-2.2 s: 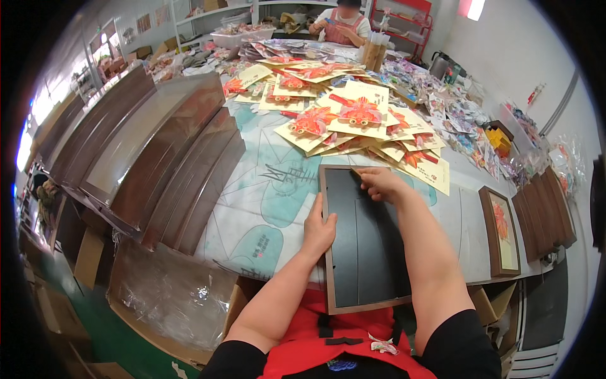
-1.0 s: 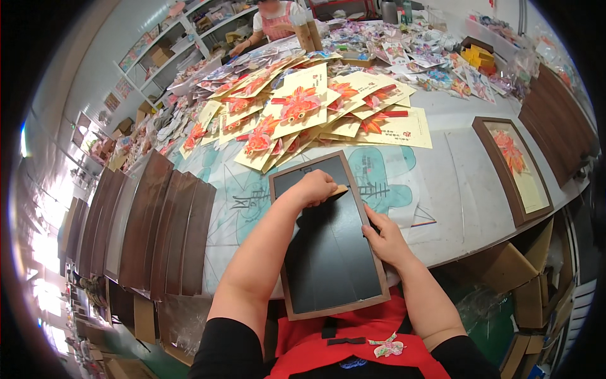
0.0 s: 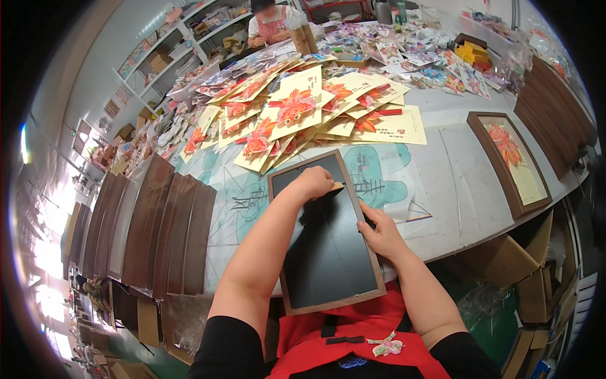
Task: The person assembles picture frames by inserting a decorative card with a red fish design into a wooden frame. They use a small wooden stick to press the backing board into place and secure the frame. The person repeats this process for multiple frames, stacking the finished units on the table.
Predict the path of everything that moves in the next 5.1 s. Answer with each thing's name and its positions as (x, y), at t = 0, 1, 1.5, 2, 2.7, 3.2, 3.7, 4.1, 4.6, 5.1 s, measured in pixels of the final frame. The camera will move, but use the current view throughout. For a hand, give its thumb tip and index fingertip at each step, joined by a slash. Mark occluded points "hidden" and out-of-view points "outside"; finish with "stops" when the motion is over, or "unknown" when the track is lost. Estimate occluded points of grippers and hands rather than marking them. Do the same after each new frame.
flat wooden stick: (334, 187) (348, 230) (305, 234) (249, 254) (417, 222) stops
left hand: (333, 183)/(329, 189) (346, 229)/(343, 229) (351, 236)/(349, 234) (241, 242)/(245, 236) (291, 262)/(283, 267) (277, 207)/(270, 205) (284, 175)/(273, 172) (299, 166)/(296, 166) (346, 184)/(351, 172) (335, 312)/(347, 297)
right hand: (359, 224)/(361, 202) (364, 218)/(363, 201) (365, 218)/(364, 200) (364, 240)/(365, 216) (378, 225)/(381, 214) (366, 230)/(370, 219) stops

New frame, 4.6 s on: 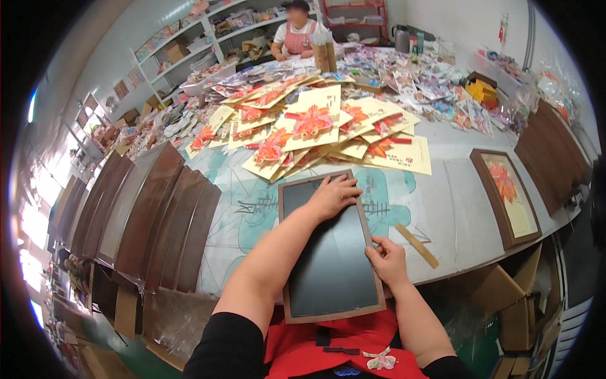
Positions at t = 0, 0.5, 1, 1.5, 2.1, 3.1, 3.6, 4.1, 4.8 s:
black backing board: (329, 246) (330, 244) (330, 247) (327, 241) (229, 252) (241, 262) stops
cream card with red fish design: (312, 119) (312, 119) (312, 119) (312, 119) (312, 119) (312, 119) (266, 132) (204, 208) (326, 278)
left hand: (354, 203)/(359, 192) (332, 324)/(346, 310) (307, 316)/(307, 300) (320, 272)/(327, 258) (204, 281)/(214, 268) (322, 138)/(321, 134) (238, 148)/(241, 145) (107, 196)/(112, 182) (317, 318)/(301, 308)
right hand: (366, 250)/(370, 239) (370, 248)/(372, 240) (372, 247)/(373, 239) (372, 245)/(373, 238) (373, 247)/(374, 240) (373, 250)/(373, 244) (374, 246)/(373, 241) (335, 261)/(340, 220) (350, 306)/(350, 286)

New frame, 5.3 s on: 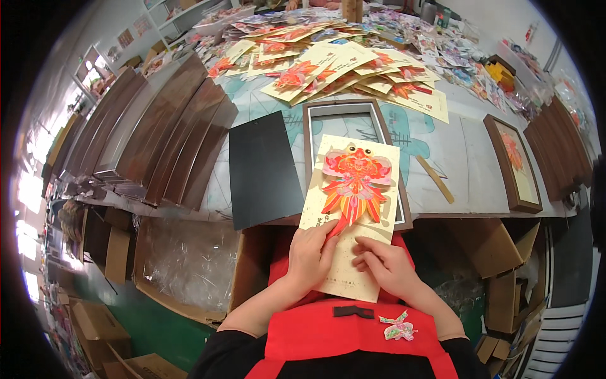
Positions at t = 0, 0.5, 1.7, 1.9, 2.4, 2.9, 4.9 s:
cream card with red fish design: (351, 208) (332, 203) (326, 221) (325, 225) (327, 227) stops
left hand: (335, 240)/(335, 222) (335, 265)/(334, 251) (333, 250)/(336, 249) (335, 251)/(338, 249) (337, 253)/(336, 243) (334, 255)/(336, 246) (330, 256)/(332, 253)
right hand: (366, 254)/(356, 242) (357, 241)/(347, 235) (348, 248)/(344, 236) (348, 249)/(344, 237) (347, 249)/(344, 238) (346, 254)/(341, 239) (340, 252)/(334, 244)

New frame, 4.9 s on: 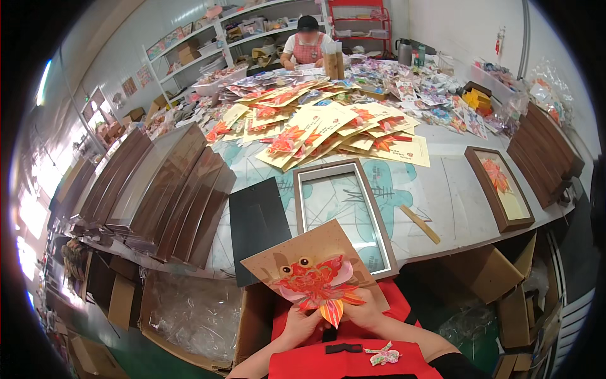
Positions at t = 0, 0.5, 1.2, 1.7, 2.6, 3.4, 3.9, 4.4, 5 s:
cream card with red fish design: (317, 281) (338, 255) (335, 253) (316, 213) (481, 265) (472, 241) (509, 264) (375, 233) (353, 223)
left hand: (325, 306)/(328, 304) (240, 312)/(236, 309) (294, 266)/(297, 261) (263, 223)/(270, 219) (431, 254)/(439, 252) (402, 238)/(426, 232) (221, 268)/(221, 257) (231, 283)/(228, 274) (241, 280)/(239, 273)
right hand: (334, 302)/(328, 296) (353, 281)/(349, 275) (340, 284)/(339, 287) (386, 287)/(385, 283) (469, 245)/(466, 235) (503, 240)/(504, 233) (521, 225)/(516, 219) (402, 215)/(400, 211) (377, 197)/(376, 197)

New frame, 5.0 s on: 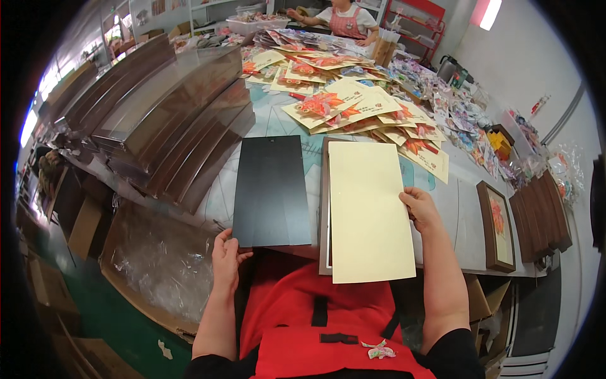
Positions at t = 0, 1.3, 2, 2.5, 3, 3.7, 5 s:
black backing board: (272, 191) (274, 191) (274, 188) (293, 188) (323, 188) (379, 205) (360, 211)
cream card with red fish design: (369, 211) (365, 206) (363, 207) (357, 211) (371, 212) (338, 161) hidden
left hand: (234, 238)/(232, 229) (237, 237)/(234, 227) (231, 235)/(230, 224) (241, 235)/(241, 222) (262, 236)/(261, 220) (322, 264)/(321, 240) (367, 195)/(362, 177)
right hand: (401, 194)/(399, 194) (396, 188)/(393, 188) (377, 213)/(386, 195) (363, 181)/(368, 167) (387, 248)/(388, 221) (408, 231)/(409, 212) (394, 234)/(398, 217)

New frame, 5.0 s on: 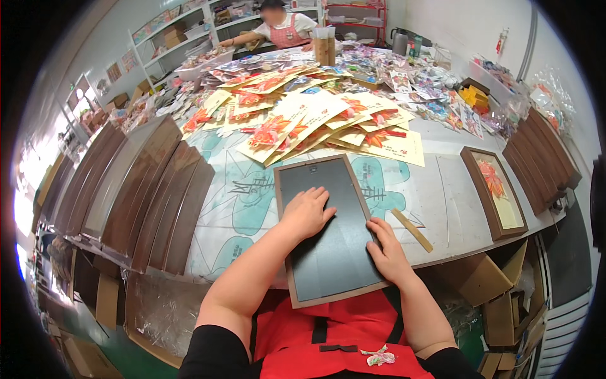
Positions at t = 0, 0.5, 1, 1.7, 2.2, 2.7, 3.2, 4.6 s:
flat wooden stick: (413, 230) (413, 230) (406, 199) (315, 165) (311, 172) (286, 186) (299, 194) (372, 198)
left hand: (333, 211)/(325, 194) (342, 217)/(348, 197) (350, 223)/(353, 201) (353, 224)/(355, 199) (354, 222)/(353, 200) (353, 219)/(354, 205) (358, 255)/(355, 225) unknown
right hand: (370, 245)/(370, 225) (374, 240)/(378, 221) (409, 201)/(410, 201) (323, 170)/(317, 163) (324, 178)/(313, 170) (306, 191)/(289, 185) (311, 198)/(302, 191) (371, 190)/(369, 181)

